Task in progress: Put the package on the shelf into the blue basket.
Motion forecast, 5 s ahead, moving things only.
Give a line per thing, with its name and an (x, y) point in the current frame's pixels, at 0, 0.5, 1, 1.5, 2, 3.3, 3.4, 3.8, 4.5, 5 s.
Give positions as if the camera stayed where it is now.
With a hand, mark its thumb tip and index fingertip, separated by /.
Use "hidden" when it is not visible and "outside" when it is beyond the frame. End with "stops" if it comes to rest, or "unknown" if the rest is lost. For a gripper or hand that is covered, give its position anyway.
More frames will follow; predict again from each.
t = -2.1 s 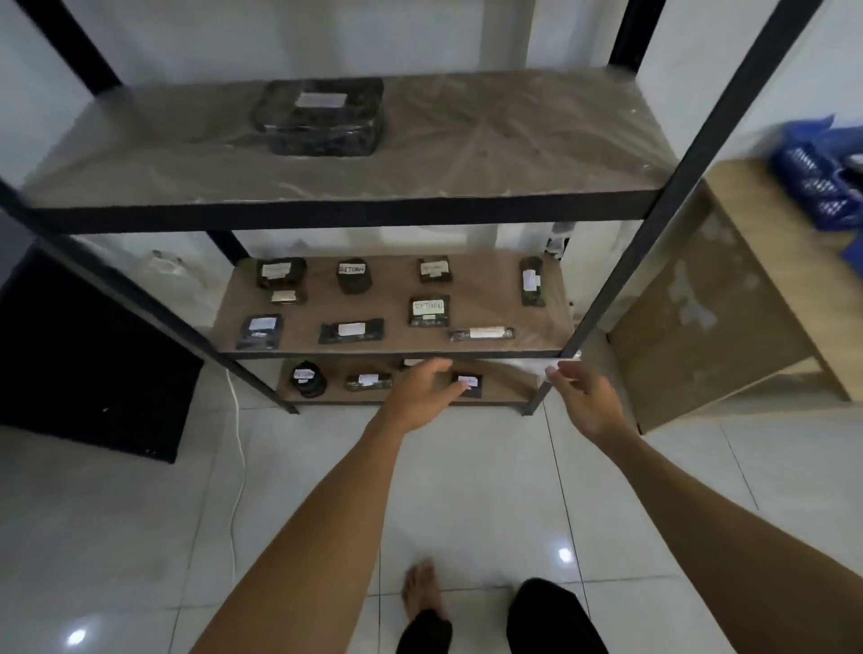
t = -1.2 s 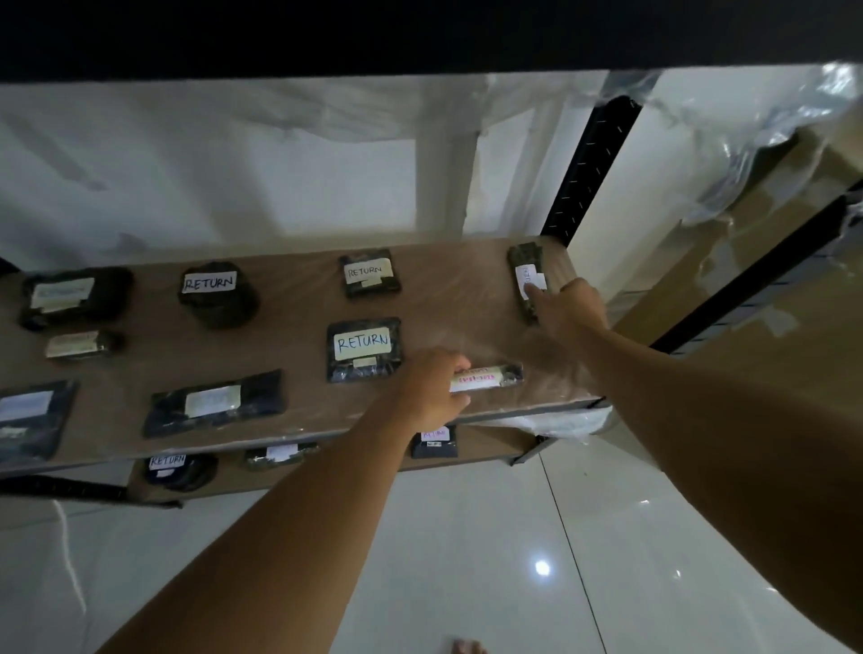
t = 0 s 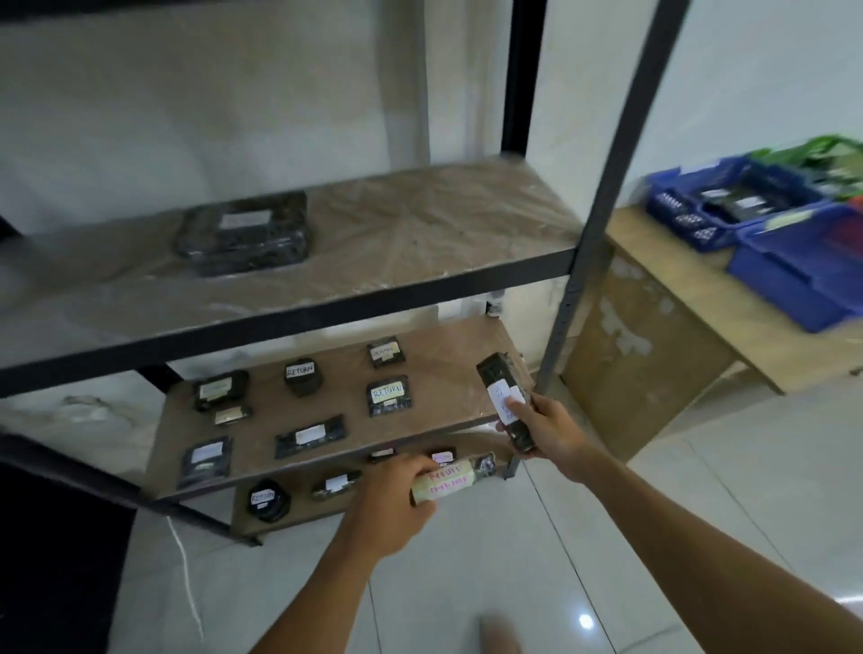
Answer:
slim package with red-lettered yellow label: (452, 477) (715, 536) outside outside outside (861, 269) outside outside outside outside
long dark package with white label: (507, 402) outside outside outside outside (854, 248) (860, 246) outside stops
left hand: (436, 500)/(441, 466) (694, 562)/(687, 510) outside outside outside (862, 284)/(835, 273) outside/(837, 279) outside/(854, 286) outside/(862, 296) outside
right hand: (506, 399)/(504, 408) outside outside outside outside outside outside outside outside/(838, 254) outside/(840, 250)

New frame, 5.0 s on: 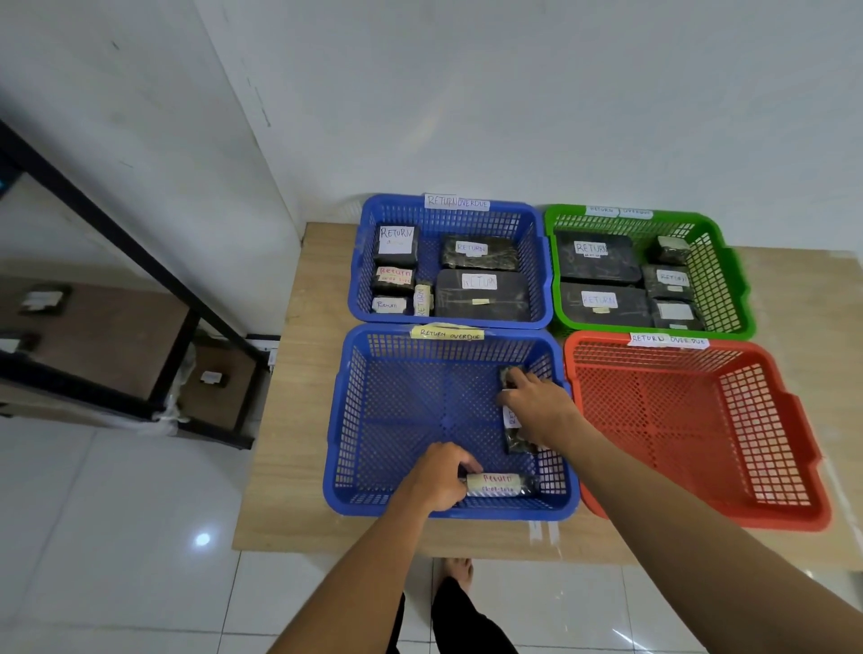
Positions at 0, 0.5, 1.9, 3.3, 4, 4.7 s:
slim package with red-lettered yellow label: (496, 484) (478, 485) stops
small square black RETURN package: (42, 300) (42, 300) (42, 300) (42, 300) (40, 301) outside
square black package with yellow RETURN label: (4, 349) (4, 349) (4, 349) (4, 349) (3, 350) outside
left hand: (465, 483)/(477, 466) (459, 471)/(471, 447) outside/(41, 607) outside (21, 300)/(24, 297) outside
right hand: (520, 426)/(500, 396) (532, 405)/(501, 372) (135, 586)/(189, 492) outside outside/(36, 349) outside

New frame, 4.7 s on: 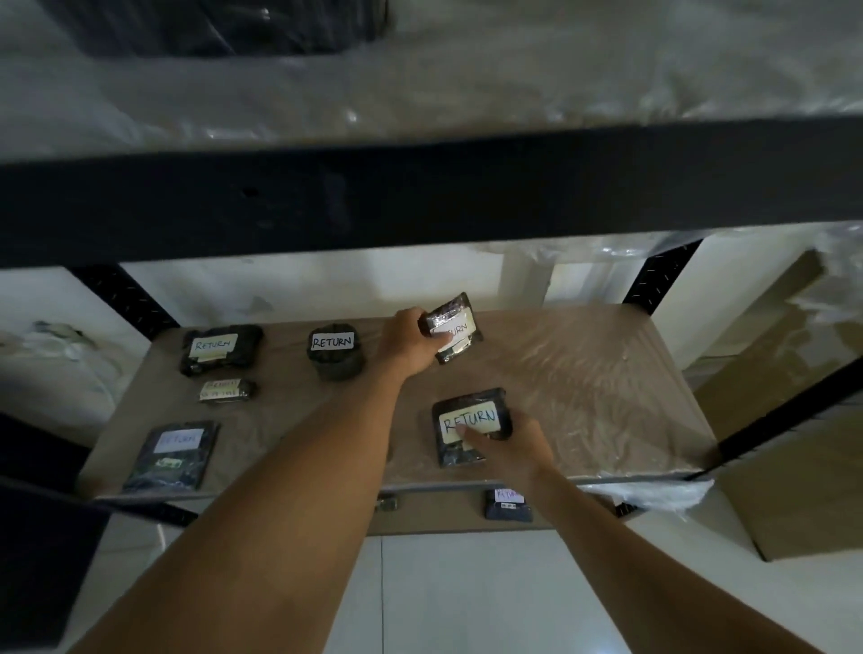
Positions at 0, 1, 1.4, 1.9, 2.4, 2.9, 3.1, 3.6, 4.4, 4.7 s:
small square black RETURN package: (452, 328) hidden hidden outside outside outside outside outside outside outside
square black package with yellow RETURN label: (472, 426) hidden hidden hidden outside outside outside outside outside outside

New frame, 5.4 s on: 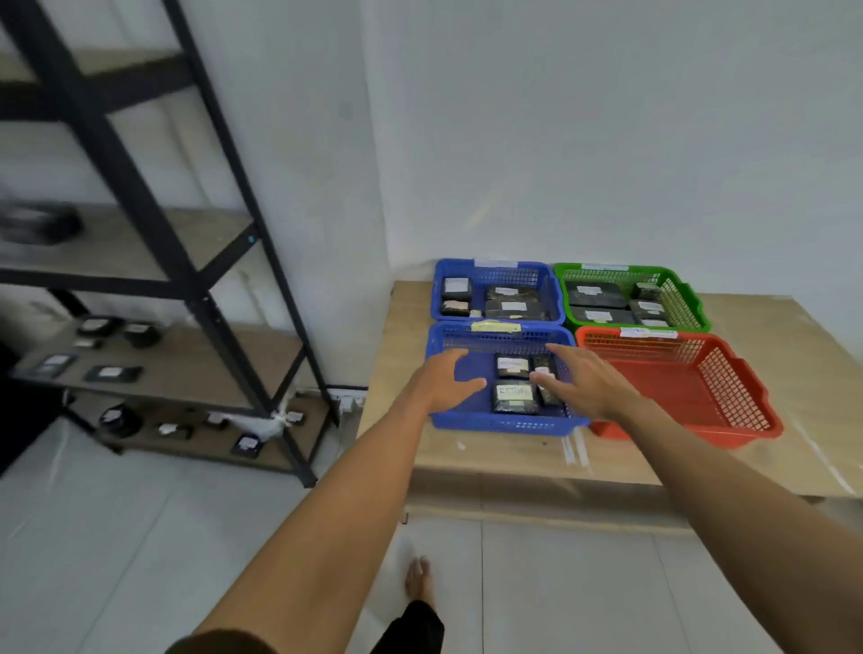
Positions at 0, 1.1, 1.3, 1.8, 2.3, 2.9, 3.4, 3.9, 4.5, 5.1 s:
flat dark package with white RETURN label: (53, 365) (53, 365) (53, 365) (53, 365) (53, 365) (53, 365) (50, 368) (47, 369) outside outside
tiny package with red-lettered label: (86, 344) (86, 344) (86, 344) (86, 344) (86, 344) (86, 344) (91, 344) (91, 345) (34, 338) outside
left hand: (482, 381)/(462, 350) outside outside outside outside (38, 366)/(36, 361) (51, 371)/(42, 364) (51, 373)/(50, 367) outside outside
right hand: (530, 373)/(549, 346) outside/(18, 537) outside outside outside (74, 339)/(86, 346) (81, 344)/(98, 338) (81, 348)/(96, 345) (27, 332)/(36, 339) outside

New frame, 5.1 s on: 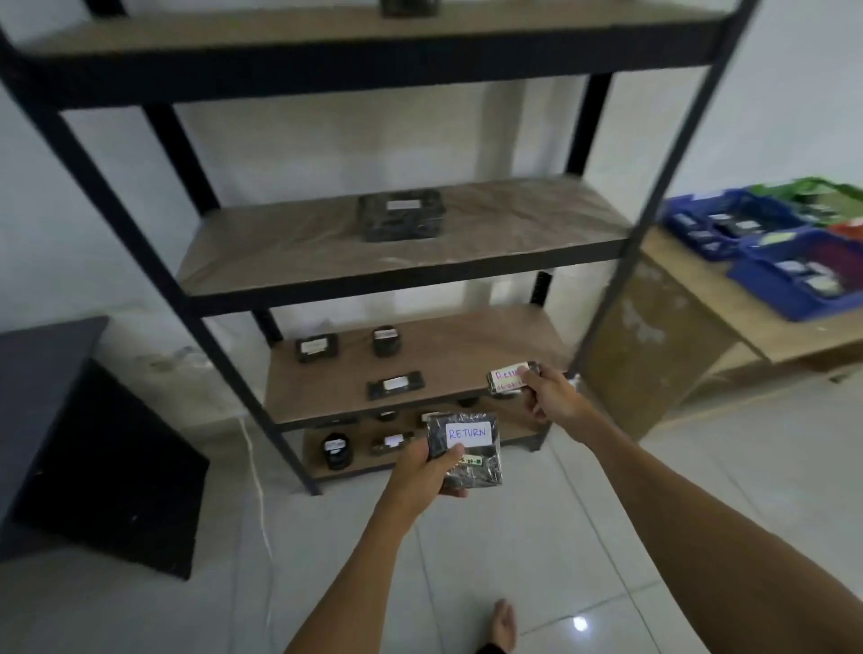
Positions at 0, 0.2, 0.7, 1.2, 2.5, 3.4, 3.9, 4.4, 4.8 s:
flat dark package with white RETURN label: (465, 449) (570, 469) outside outside (823, 276) (812, 297) stops
tiny package with red-lettered label: (512, 378) (642, 395) outside outside (828, 245) (807, 256) (797, 256) (777, 284) (778, 286)
left hand: (461, 449)/(463, 436) (567, 467)/(571, 454) outside outside (815, 283)/(803, 268) (804, 307)/(787, 296) (783, 255)/(774, 249) (768, 257)/(763, 250) (766, 255)/(764, 248)
right hand: (522, 371)/(522, 384) (652, 392)/(646, 408) outside outside (825, 244)/(831, 251) (807, 253)/(804, 261) (797, 256)/(800, 260) (774, 286)/(776, 283) (776, 290)/(778, 286)

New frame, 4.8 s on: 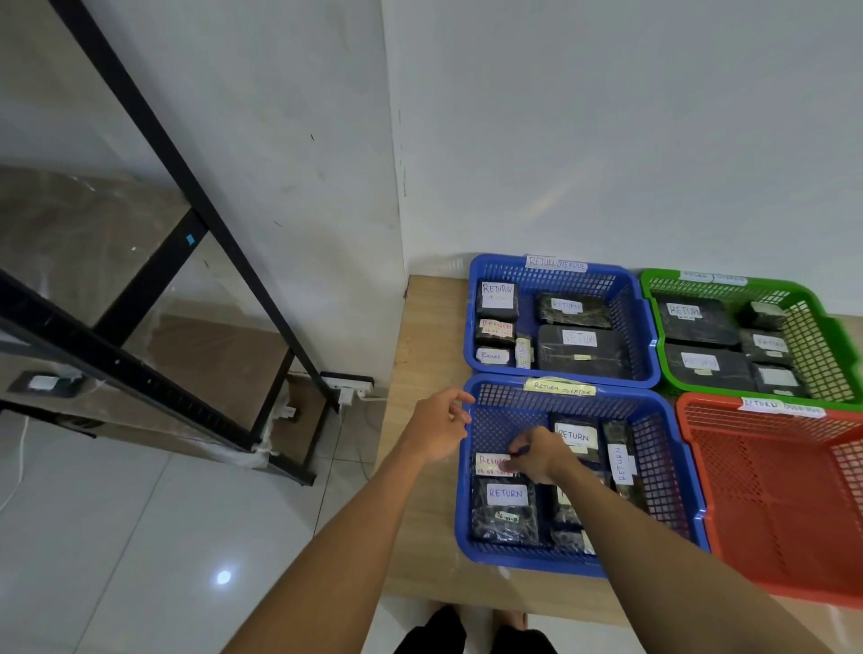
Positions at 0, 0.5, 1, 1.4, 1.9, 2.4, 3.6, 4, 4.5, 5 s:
thick black rectangular RETURN package: hidden hidden (26, 306) (26, 306) (26, 306) (26, 306) (26, 306) (24, 306) outside outside
left hand: (455, 418)/(472, 403) (482, 426)/(477, 401) (439, 573)/(417, 492) outside outside outside outside outside outside outside
right hand: (497, 468)/(513, 461) (557, 438)/(585, 421) (519, 582)/(545, 498) outside/(300, 627) outside outside outside/(46, 319) (11, 309)/(58, 308) outside outside

